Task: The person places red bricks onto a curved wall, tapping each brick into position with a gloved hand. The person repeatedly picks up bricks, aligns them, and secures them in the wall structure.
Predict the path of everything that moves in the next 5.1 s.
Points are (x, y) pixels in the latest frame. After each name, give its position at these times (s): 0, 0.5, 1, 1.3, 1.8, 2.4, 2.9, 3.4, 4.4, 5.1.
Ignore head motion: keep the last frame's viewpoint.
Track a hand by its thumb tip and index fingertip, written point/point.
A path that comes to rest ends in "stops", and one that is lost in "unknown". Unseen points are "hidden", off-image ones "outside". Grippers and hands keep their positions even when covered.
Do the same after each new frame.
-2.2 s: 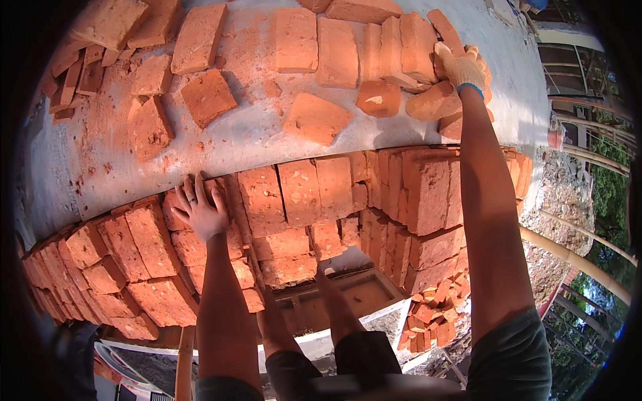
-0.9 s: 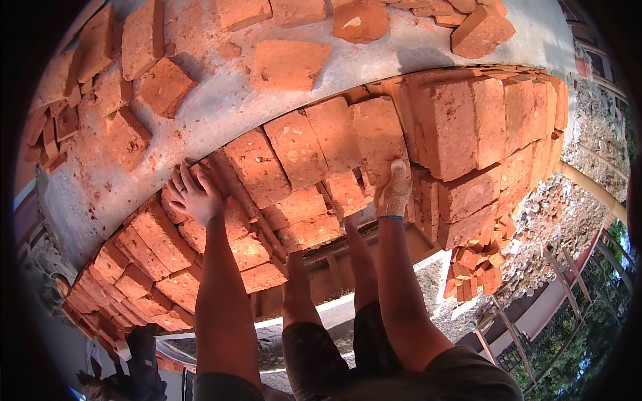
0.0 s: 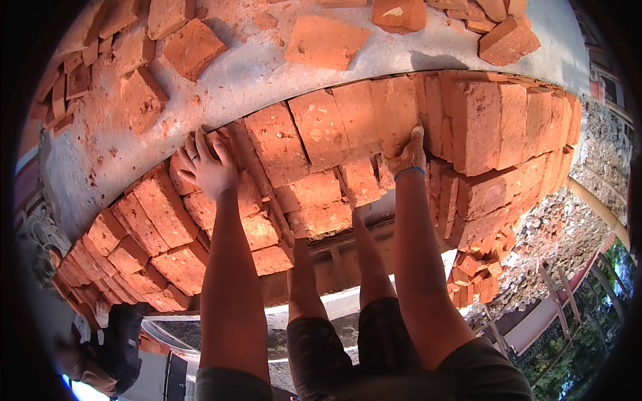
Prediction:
red clay brick: (395, 116) (393, 143) (299, 159) (299, 159) (299, 159) (299, 159) (288, 164) (381, 128) (364, 131) (377, 130)
red clay brick: (357, 118) (357, 118) (357, 118) (359, 116) (389, 119) (390, 110) stops
right hand: (421, 125)/(407, 122) (412, 167)/(408, 159) (388, 163)/(385, 163) (375, 139)/(371, 143) (406, 140)/(393, 135) (395, 150)/(396, 146) (309, 184)/(317, 182) (404, 149)/(403, 153) (394, 154)/(391, 151) (397, 154)/(395, 155)

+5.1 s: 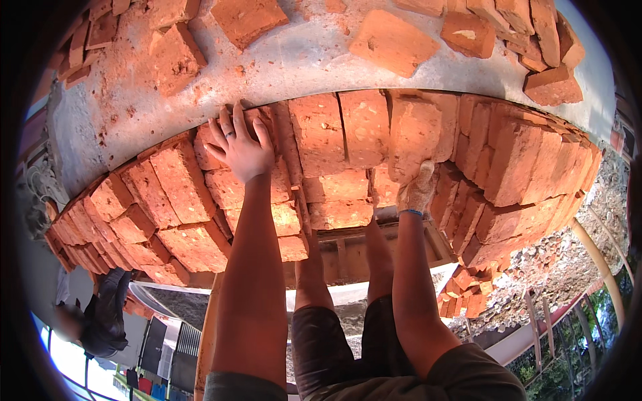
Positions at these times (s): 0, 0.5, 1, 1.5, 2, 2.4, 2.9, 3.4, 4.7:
red clay brick: (414, 137) (409, 138) (353, 112) (322, 48) (316, 51) stops
red clay brick: hidden hidden outside outside outside outside outside (433, 58) (384, 130)
left hand: (255, 119)/(238, 101) (253, 120)/(235, 103) (255, 120)/(237, 102) (264, 123)/(241, 104) (265, 125)/(243, 107) (264, 126)/(241, 106) (267, 121)/(243, 102) (260, 119)/(238, 101) (241, 113)/(222, 99)
right hand: (427, 165)/(423, 164) (426, 165)/(419, 163) (392, 135)/(387, 138) (349, 94)/(361, 92) outside outside outside (481, 98)/(458, 74) (363, 168)/(399, 132)

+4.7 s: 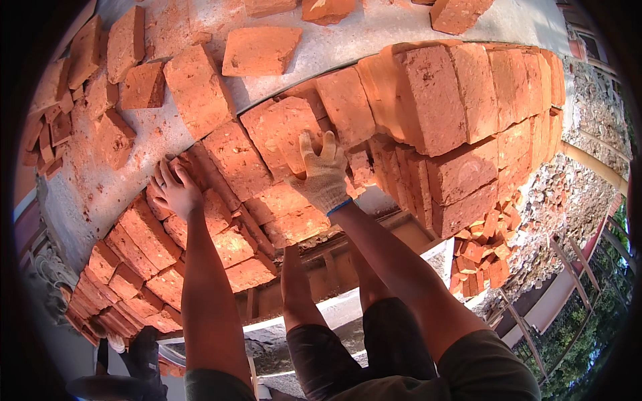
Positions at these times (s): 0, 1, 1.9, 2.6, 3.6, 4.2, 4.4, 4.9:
red clay brick: (296, 132) (311, 116) (309, 121) (309, 121) (313, 120) (296, 122) stops
red brick with white flecks: (265, 136) (265, 136) (280, 140) (243, 177) (248, 177) (248, 172) stops
right hand: (294, 175)/(310, 128) (296, 128)/(320, 84) (280, 147)/(313, 137) (262, 200)/(289, 169) (304, 144)/(331, 112) (238, 213)/(268, 167) (245, 211)/(276, 162) (241, 208)/(277, 160)

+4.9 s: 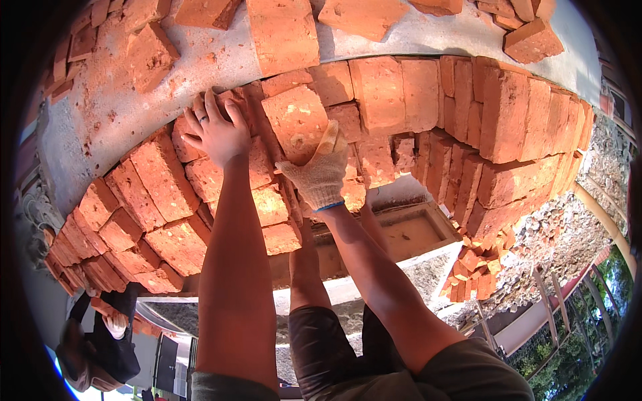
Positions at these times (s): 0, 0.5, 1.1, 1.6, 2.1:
red brick with white flecks: (299, 124) (351, 102) (329, 108) (348, 103) (353, 105)
right hand: (282, 166)/(338, 123) (321, 130)/(379, 102) (309, 150)/(362, 103) (324, 140)/(375, 106) (326, 141)/(374, 103)

